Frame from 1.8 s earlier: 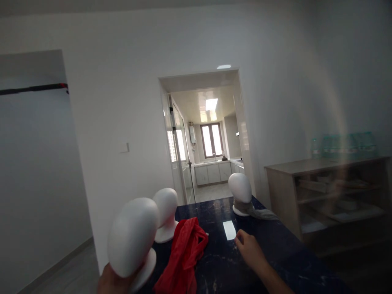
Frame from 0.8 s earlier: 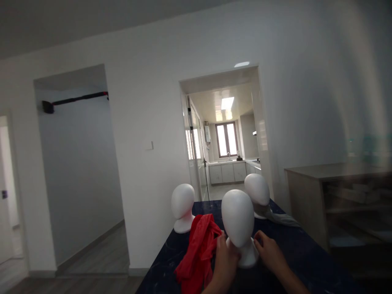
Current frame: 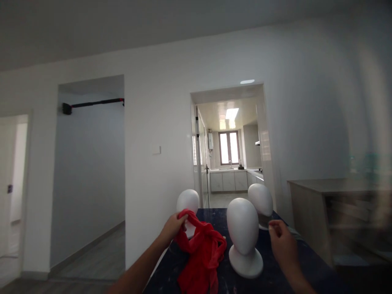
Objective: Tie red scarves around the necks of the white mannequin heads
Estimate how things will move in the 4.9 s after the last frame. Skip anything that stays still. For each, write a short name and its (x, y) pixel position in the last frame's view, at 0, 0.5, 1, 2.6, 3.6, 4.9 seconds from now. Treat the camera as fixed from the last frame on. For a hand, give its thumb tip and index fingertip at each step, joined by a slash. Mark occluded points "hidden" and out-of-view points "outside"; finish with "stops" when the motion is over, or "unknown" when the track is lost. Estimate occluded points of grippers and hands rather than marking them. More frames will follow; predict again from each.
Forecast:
red scarf: (205, 237) (219, 215) (264, 238) (261, 263) (254, 277) (248, 267)
left hand: (190, 213)/(188, 219) (229, 176)/(226, 179) (239, 162)/(238, 168) unknown
right hand: (268, 226)/(267, 226) (212, 214)/(225, 186) unknown

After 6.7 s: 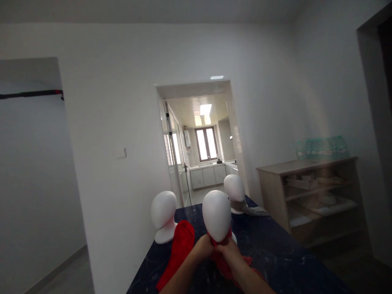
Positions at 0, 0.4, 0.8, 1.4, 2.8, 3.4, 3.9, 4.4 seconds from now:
red scarf: (224, 261) (227, 263) (218, 255) (212, 252) (219, 249) (226, 248) (225, 254) (225, 254)
left hand: (216, 250)/(219, 247) (219, 252)/(219, 248) (219, 246)/(220, 245) (202, 255)/(203, 247) (223, 262)/(206, 229) (223, 266)/(206, 231) (227, 264)/(206, 232) unknown
right hand: (216, 247)/(217, 241) (217, 255)/(216, 251) (219, 248)/(219, 247) (220, 250)/(218, 244) (224, 262)/(221, 259) (246, 262)/(248, 267) (242, 252)/(239, 254) (236, 242)/(237, 247)

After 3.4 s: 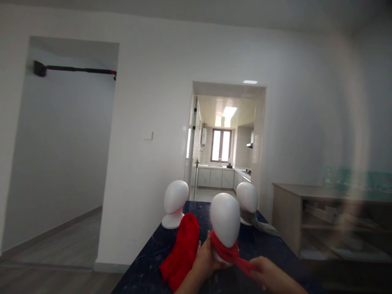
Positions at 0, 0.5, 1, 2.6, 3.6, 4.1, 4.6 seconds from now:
white mannequin head: (225, 223) (225, 223) hidden (249, 223) hidden hidden (259, 217)
red scarf: (232, 255) (229, 260) (229, 260) (243, 250) hidden hidden (268, 247)
right hand: (252, 277)/(253, 282) (250, 265)/(245, 265) (243, 252)/(242, 257) (244, 244)/(248, 234) unknown

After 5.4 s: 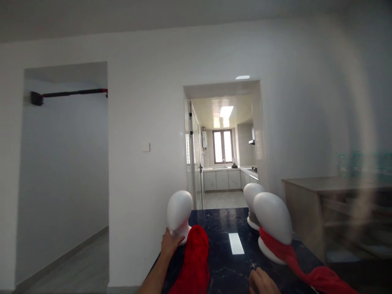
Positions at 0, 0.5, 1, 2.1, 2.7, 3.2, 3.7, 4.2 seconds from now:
white mannequin head: (180, 214) (181, 214) (192, 212) (234, 240) stops
red scarf: (194, 262) (194, 262) (194, 262) (194, 262) (194, 262) (193, 274) (193, 275) (191, 271)

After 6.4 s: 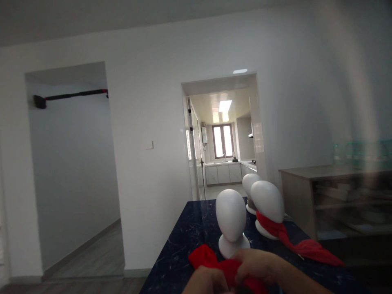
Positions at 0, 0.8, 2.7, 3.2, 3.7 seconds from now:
red scarf: (224, 269) (251, 251) (215, 268) (212, 280) (240, 247)
left hand: outside/(229, 286) (205, 268)/(209, 264) unknown
right hand: (238, 287)/(228, 277) (305, 243)/(295, 242) (218, 252)/(213, 261) outside/(212, 267) (235, 254)/(235, 257)

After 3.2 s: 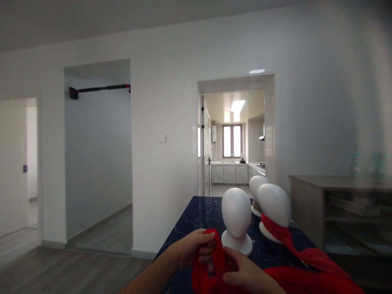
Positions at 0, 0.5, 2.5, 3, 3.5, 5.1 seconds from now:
red scarf: (214, 265) (243, 241) (252, 250) (253, 252) (272, 259) (261, 262)
left hand: (217, 235)/(210, 247) (215, 202)/(208, 213) (229, 238)/(228, 240) (232, 239)/(230, 238) (234, 245)/(235, 247) (236, 247)/(235, 241)
right hand: (225, 285)/(215, 256) (238, 248)/(237, 251) (240, 223)/(245, 228) (242, 227)/(248, 232) (241, 233)/(245, 237) unknown

